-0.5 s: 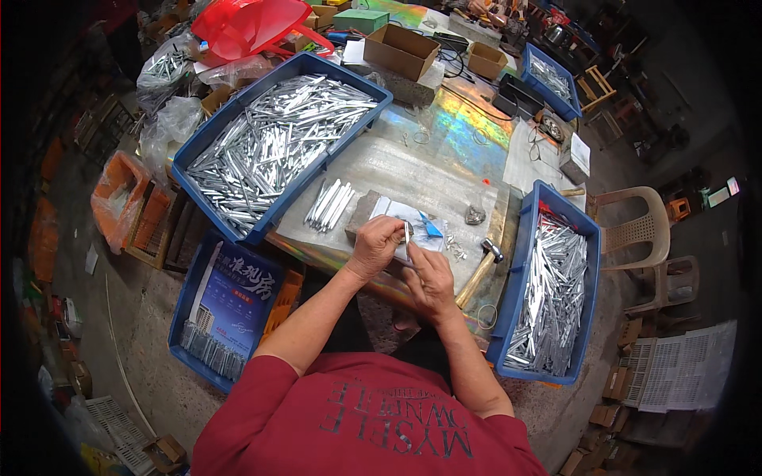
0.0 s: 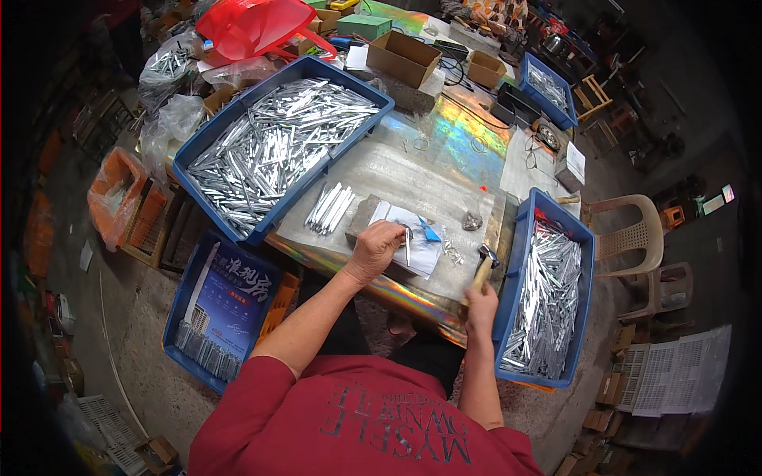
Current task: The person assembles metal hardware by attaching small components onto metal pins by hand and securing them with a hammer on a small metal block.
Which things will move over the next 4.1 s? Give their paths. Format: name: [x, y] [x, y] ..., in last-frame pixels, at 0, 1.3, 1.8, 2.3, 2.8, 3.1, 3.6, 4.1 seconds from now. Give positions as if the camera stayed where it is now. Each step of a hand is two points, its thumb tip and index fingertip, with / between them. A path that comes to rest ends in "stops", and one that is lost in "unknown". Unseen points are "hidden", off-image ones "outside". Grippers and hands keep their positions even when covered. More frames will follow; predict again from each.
wooden-handled hammer: [482, 274] [458, 243] [492, 247] [484, 271] [479, 276] stops
single silver metal pin: [407, 245] [411, 246] [407, 242] [392, 229] [416, 287] [414, 294] [417, 280] [319, 199]
left hand: [405, 236]/[403, 230] [407, 238]/[405, 232] [405, 233]/[403, 229] [394, 222]/[394, 223] [415, 281]/[414, 277] [414, 293]/[414, 287] [402, 285]/[398, 282] [319, 213]/[314, 216]
right hand: [471, 286]/[481, 280] [466, 284]/[479, 250] [487, 267]/[497, 247] [478, 279]/[489, 267] [415, 286]/[424, 271] [418, 292]/[423, 286] [434, 277]/[421, 276] unknown

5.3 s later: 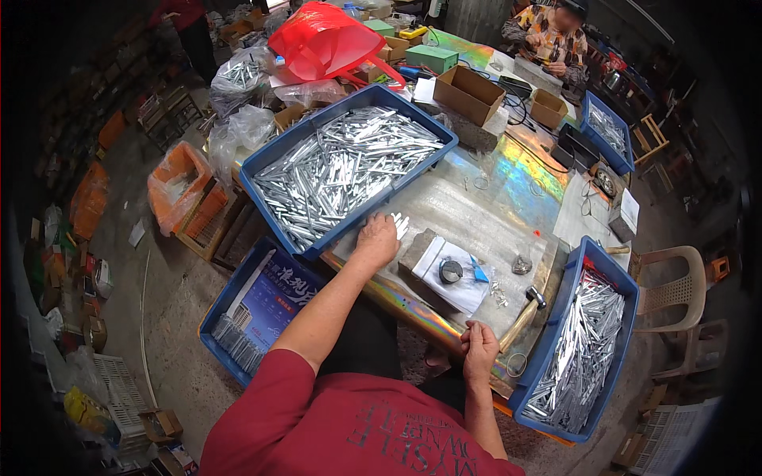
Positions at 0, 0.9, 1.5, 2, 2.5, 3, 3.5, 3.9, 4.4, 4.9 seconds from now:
bunch of silver metal pins: [395, 228] [402, 232] [402, 228] [399, 223] [395, 219] [390, 215] [398, 203] [399, 197] [406, 207] [403, 222]
left hand: [397, 240]/[389, 223] [401, 236]/[396, 220] [400, 232]/[400, 214] [395, 228]/[402, 214] [386, 226]/[391, 213] [382, 227]/[389, 206] [400, 216]/[401, 189] [408, 208]/[401, 182] [416, 217]/[409, 190] [417, 228]/[409, 202]
right hand: [475, 323]/[466, 322] [491, 303]/[484, 305] [491, 304]/[485, 305] [488, 307]/[483, 305] [486, 308]/[480, 306] [483, 310]/[479, 306] [487, 309]/[482, 306] [503, 274]/[498, 267] [407, 210]/[419, 191] [404, 225]/[412, 203]

